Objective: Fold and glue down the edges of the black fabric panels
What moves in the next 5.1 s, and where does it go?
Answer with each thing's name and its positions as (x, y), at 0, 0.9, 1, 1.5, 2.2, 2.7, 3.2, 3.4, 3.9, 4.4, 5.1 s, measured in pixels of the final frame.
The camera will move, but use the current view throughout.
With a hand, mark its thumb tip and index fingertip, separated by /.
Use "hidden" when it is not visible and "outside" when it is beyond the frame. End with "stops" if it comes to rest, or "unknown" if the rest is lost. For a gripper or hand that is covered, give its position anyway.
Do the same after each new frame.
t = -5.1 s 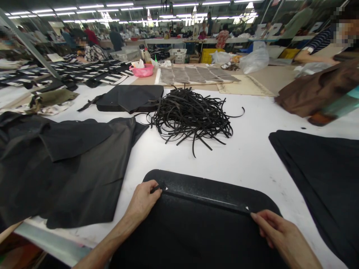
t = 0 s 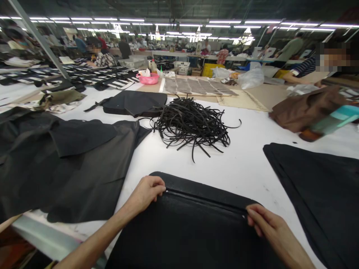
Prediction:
left hand: (164, 189)/(165, 192) (164, 183)/(163, 187) (164, 183)/(163, 187) (165, 183)/(162, 186) (162, 189)/(171, 187) (159, 197)/(177, 190) (158, 196)/(173, 189) (156, 194)/(169, 187) (168, 199)/(184, 191) (184, 204)/(201, 197) (147, 191)/(159, 184)
right hand: (246, 209)/(248, 222) (243, 206)/(250, 221) (243, 206)/(249, 220) (244, 205)/(249, 218) (246, 208)/(249, 217) (247, 208)/(249, 217) (247, 210)/(251, 217) (246, 209)/(254, 216) (229, 212)/(218, 201) (213, 213)/(205, 198) (259, 226)/(244, 215)

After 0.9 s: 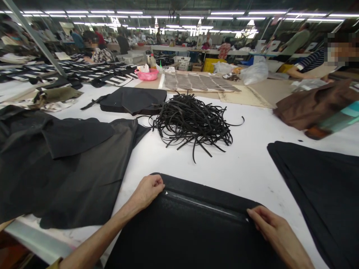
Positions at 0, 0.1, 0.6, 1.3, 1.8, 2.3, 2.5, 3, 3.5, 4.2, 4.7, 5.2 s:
left hand: (163, 185)/(162, 190) (164, 185)/(162, 190) (164, 185)/(161, 189) (162, 192)/(171, 189) (158, 200)/(178, 192) (158, 200)/(174, 191) (156, 197)/(169, 189) (168, 203)/(184, 194) (185, 208)/(203, 200) (145, 194)/(158, 186) (198, 247)/(211, 232) (196, 242)/(210, 231)
right hand: (247, 210)/(255, 225) (247, 210)/(254, 225) (248, 209)/(254, 223) (251, 212)/(254, 222) (251, 212)/(254, 222) (252, 214)/(256, 221) (251, 212)/(259, 220) (233, 217)/(221, 205) (216, 217)/(207, 201) (265, 232)/(248, 219) (201, 191)/(202, 189) (217, 191)/(217, 196)

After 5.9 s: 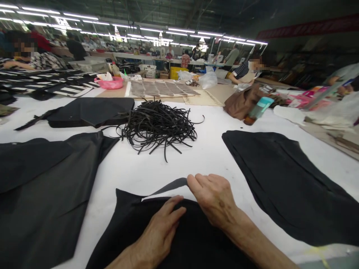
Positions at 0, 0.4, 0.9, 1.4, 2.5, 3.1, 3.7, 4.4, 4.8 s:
left hand: (173, 220)/(186, 209) (191, 205)/(198, 205) (190, 204)/(194, 210) (187, 202)/(192, 205) (153, 201)/(158, 205) (152, 208)/(159, 207) (158, 203)/(167, 200) (165, 206)/(170, 209) (165, 206)/(174, 210)
right hand: (195, 185)/(191, 186) (193, 189)/(192, 186) (201, 158)/(194, 161) (211, 185)/(203, 178) (175, 203)/(169, 206) (175, 208)/(170, 208) (177, 208)/(174, 209) (178, 206)/(175, 207) (188, 208)/(184, 208)

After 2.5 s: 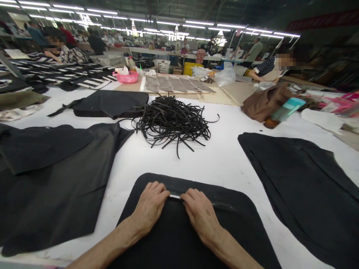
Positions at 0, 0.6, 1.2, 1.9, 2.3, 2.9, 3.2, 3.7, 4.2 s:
black fabric panel with slit: (188, 230) (188, 226) (190, 229) (191, 228) (191, 229) (190, 233) (190, 236) (191, 237) (193, 235)
left hand: (165, 195)/(170, 199) (165, 201)/(171, 201) (171, 198)/(180, 197) (177, 201)/(182, 206) (177, 202)/(185, 206) (178, 210)/(187, 204) (173, 207)/(183, 203) (162, 206)/(174, 203) (149, 204)/(166, 202)
right hand: (187, 200)/(181, 202) (186, 205)/(181, 204) (188, 206)/(185, 205) (190, 203)/(187, 204) (200, 207)/(195, 206) (195, 210)/(191, 205) (200, 212)/(195, 207) (219, 217)/(210, 210) (238, 220)/(227, 214)

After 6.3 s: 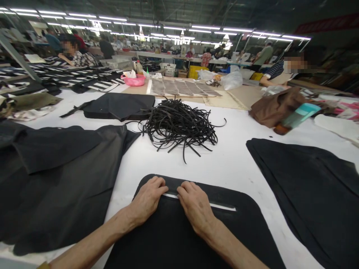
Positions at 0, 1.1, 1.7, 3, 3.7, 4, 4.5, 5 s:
left hand: (163, 191)/(170, 193) (166, 189)/(171, 190) (167, 188)/(170, 190) (165, 185)/(167, 190) (165, 184)/(165, 190) (163, 185)/(167, 185) (168, 203)/(177, 193) (170, 203)/(184, 192)
right hand: (181, 195)/(179, 197) (185, 194)/(183, 193) (212, 198)/(210, 202) (215, 195)/(214, 201) (216, 193)/(215, 199) stops

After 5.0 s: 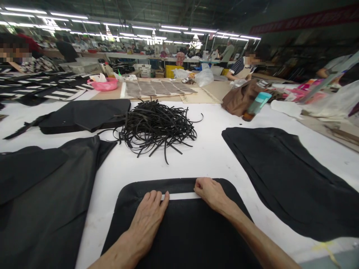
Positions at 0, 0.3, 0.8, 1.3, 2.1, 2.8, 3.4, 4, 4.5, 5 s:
black fabric panel with slit: (177, 232) (178, 229) (178, 230) (180, 228) (182, 226) (181, 224) (180, 227) (181, 227) (180, 228) (180, 235)
left hand: (154, 209)/(168, 194) (162, 209)/(171, 198) (171, 205)/(187, 192) (184, 206)/(193, 194) (182, 202)/(193, 192) (189, 203)/(201, 192) (188, 205)/(202, 193) (190, 203)/(206, 193) (194, 204)/(210, 192) (156, 212)/(170, 199)
right hand: (201, 187)/(199, 192) (200, 188)/(198, 192) (200, 187)/(197, 190) (200, 189)/(198, 191) (211, 191)/(212, 195) (216, 188)/(214, 192) (210, 192)/(210, 193) (215, 191)/(216, 191) (214, 193)/(215, 190) (216, 192)/(218, 192)

